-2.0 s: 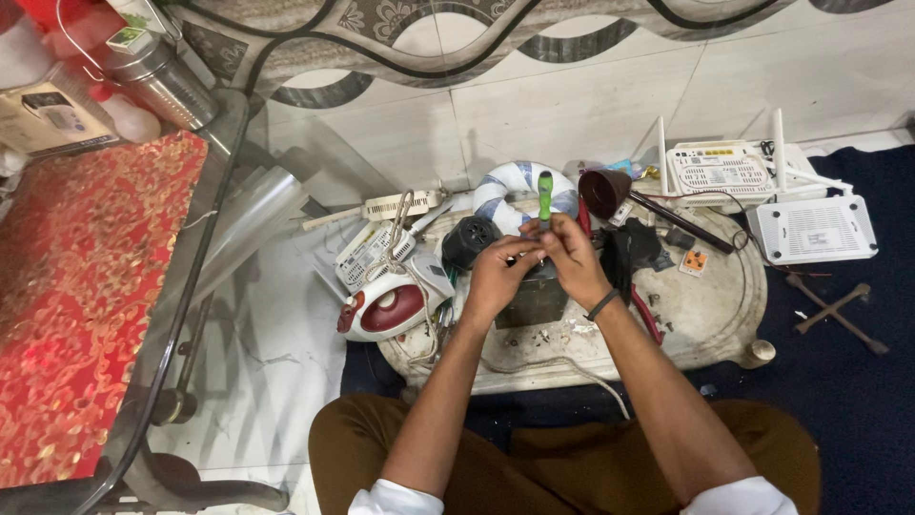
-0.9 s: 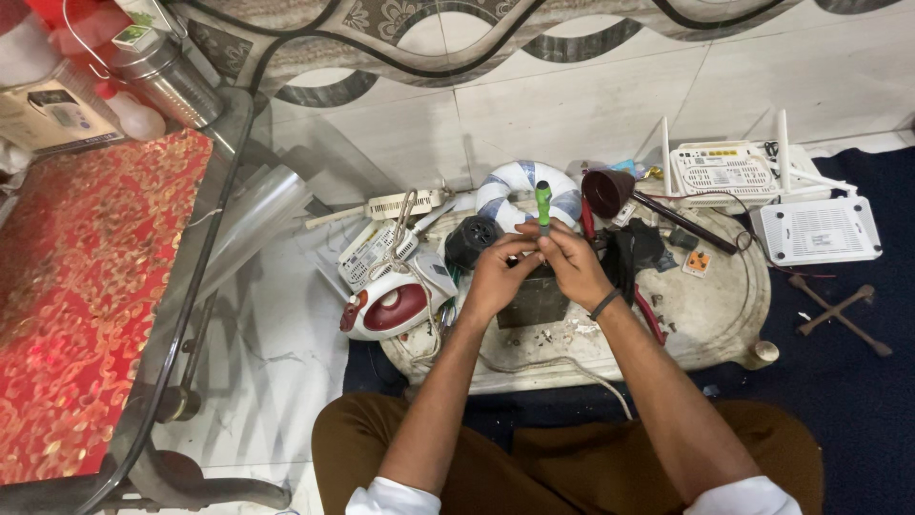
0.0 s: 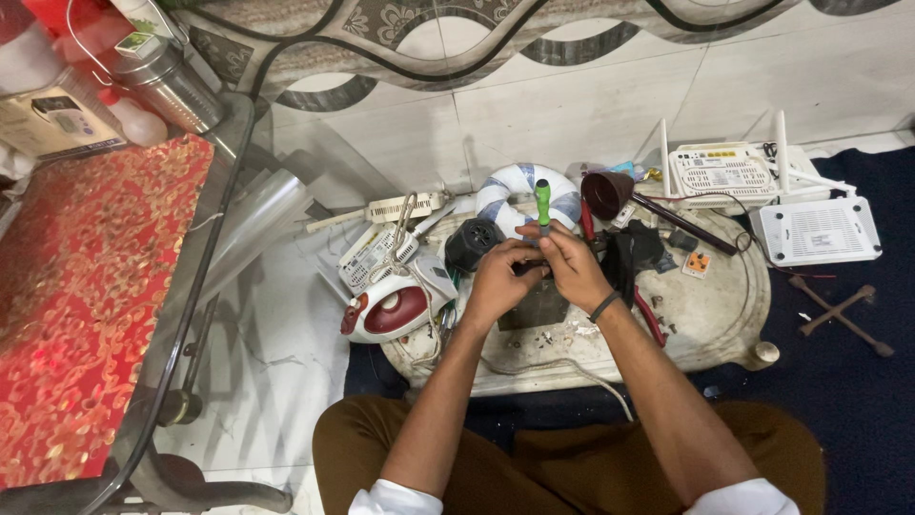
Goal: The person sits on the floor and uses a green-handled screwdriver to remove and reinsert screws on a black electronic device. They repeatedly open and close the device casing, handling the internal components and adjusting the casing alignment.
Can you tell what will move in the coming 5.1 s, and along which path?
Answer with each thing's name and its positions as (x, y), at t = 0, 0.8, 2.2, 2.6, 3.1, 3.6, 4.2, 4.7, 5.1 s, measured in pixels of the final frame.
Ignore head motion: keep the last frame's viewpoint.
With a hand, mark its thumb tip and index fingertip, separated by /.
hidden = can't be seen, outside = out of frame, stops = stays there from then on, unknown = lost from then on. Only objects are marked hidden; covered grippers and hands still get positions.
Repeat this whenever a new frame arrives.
green-handled screwdriver: (542, 209) (614, 188) (571, 281) (569, 302) (572, 307) (591, 353) (626, 307) (604, 289) (599, 294)
black metal-cased electronic device: (535, 300) (537, 292) (532, 289) (534, 294) (535, 292) (518, 311) (518, 287) (521, 296) (522, 295)
black front panel with green circuit board: hidden hidden (576, 270) (577, 281) (577, 283) (555, 298) (550, 271) (559, 285) (561, 285)
left hand: (546, 273)/(545, 256) (543, 260)/(539, 253) (473, 264)/(475, 264) (486, 302)/(486, 300) (496, 314)/(498, 316) (492, 297)/(497, 305) (492, 301)/(492, 279) (496, 285)/(490, 278) (494, 281)/(490, 277)
right hand: (541, 238)/(521, 233) (587, 218)/(564, 221) (560, 293)/(569, 253) (566, 305)/(572, 262) (567, 303)/(572, 263) (555, 338)/(543, 304) (566, 300)/(572, 264) (562, 293)/(560, 275) (563, 292)/(560, 275)

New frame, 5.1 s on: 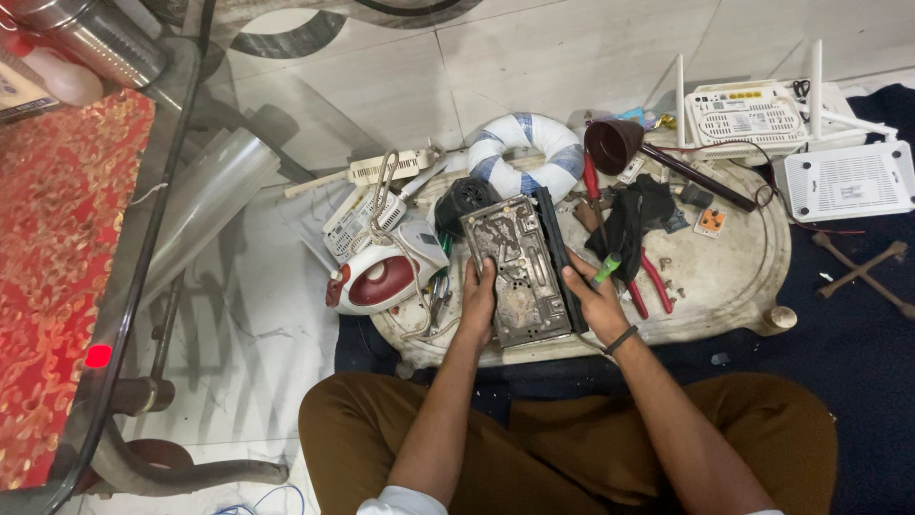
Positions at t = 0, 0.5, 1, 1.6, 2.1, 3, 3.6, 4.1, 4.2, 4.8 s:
green-handled screwdriver: (605, 270) (605, 286) (599, 286) (608, 289) (610, 285) (595, 243) (571, 239) (579, 232) stops
left hand: (487, 259)/(485, 251) (490, 263)/(482, 248) (491, 265)/(474, 246) (497, 268)/(479, 241) (492, 260)/(479, 244) (492, 262)/(495, 251) (496, 267)/(504, 263) stops
right hand: (564, 269)/(562, 249) (559, 276)/(563, 244) (556, 278)/(560, 246) (561, 280)/(563, 248) (564, 276)/(565, 249) (567, 261)/(568, 255) (572, 258)/(563, 272) stops

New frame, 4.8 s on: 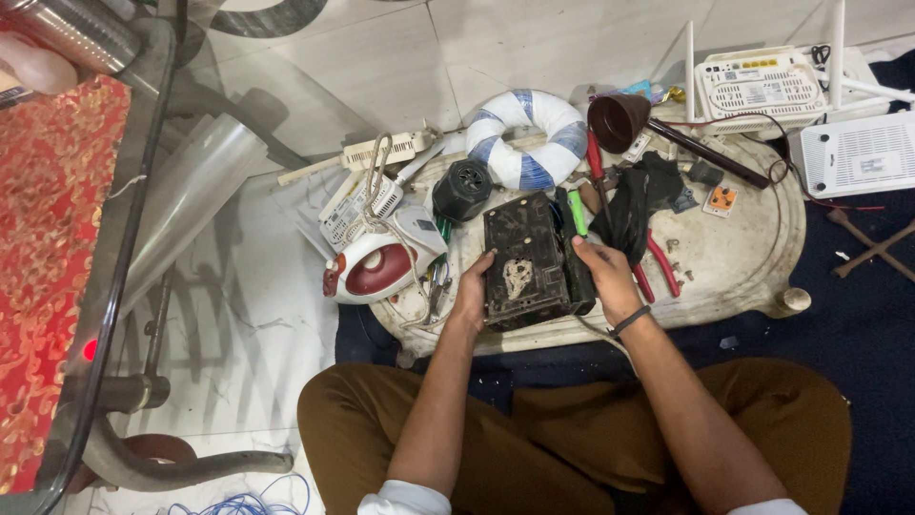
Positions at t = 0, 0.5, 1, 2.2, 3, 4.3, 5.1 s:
green-handled screwdriver: (579, 219) (573, 222) (569, 225) (583, 214) (578, 226) (569, 234) (623, 216)
left hand: (490, 253)/(505, 246) (492, 254)/(503, 244) (492, 253)/(501, 244) (490, 245)/(490, 229) (492, 249)/(478, 226) (500, 263)/(475, 239) (557, 306)/(559, 280)
right hand: (577, 239)/(567, 258) (569, 243)/(562, 256) (565, 246)/(560, 260) (585, 236)/(571, 248) (579, 249)/(562, 247) (563, 267)/(568, 259) (587, 237)/(583, 243)

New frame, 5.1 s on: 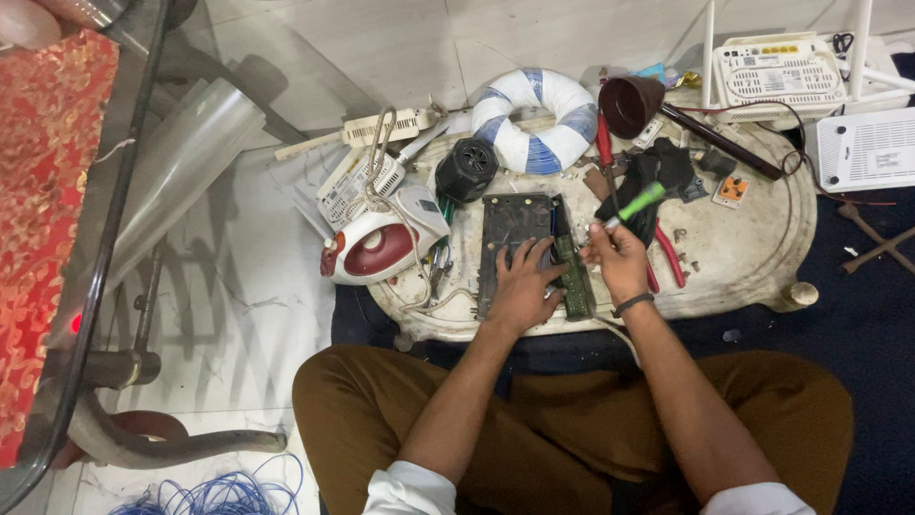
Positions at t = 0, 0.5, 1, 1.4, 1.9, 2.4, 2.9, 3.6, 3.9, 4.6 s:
green-handled screwdriver: (633, 207) (625, 235) (624, 233) (625, 229) (626, 227) (635, 224) (626, 223) (625, 225) (623, 226) (617, 229)
left hand: (563, 296)/(566, 271) (557, 294)/(568, 273) (556, 293)/(567, 274) (556, 294)/(568, 274) (556, 292)/(566, 273) (556, 292)/(559, 258) (554, 292)/(560, 258) (553, 292)/(557, 252) stops
right hand: (595, 228)/(590, 233) (582, 236)/(583, 237) (582, 233)/(583, 236) (583, 234)/(584, 239) (584, 235)/(584, 241) (590, 233)/(591, 238) (587, 236)/(589, 239) (585, 237)/(587, 241) (583, 239)/(585, 242) (578, 243)/(581, 245)

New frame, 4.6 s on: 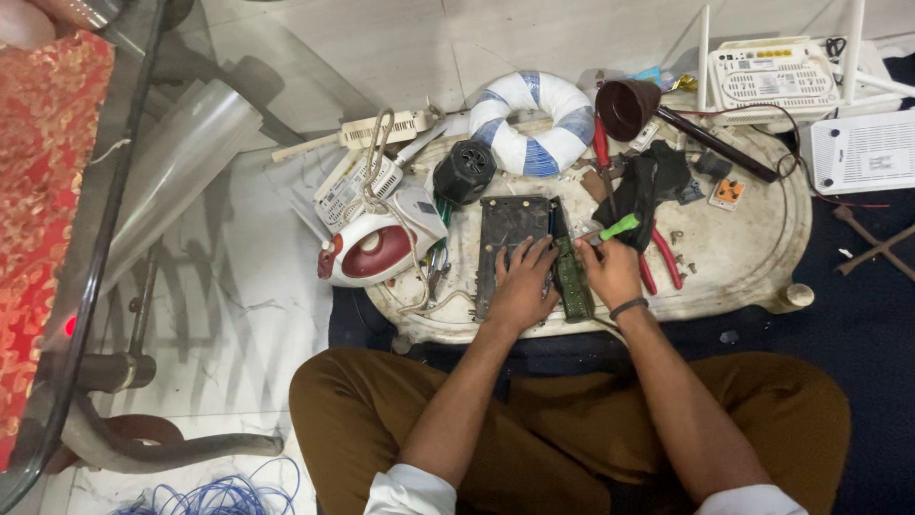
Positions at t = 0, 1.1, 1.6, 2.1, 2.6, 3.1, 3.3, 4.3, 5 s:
green-handled screwdriver: (615, 229) (612, 217) (612, 218) (614, 220) (615, 218) (616, 217) (611, 215) (595, 228) (604, 227)

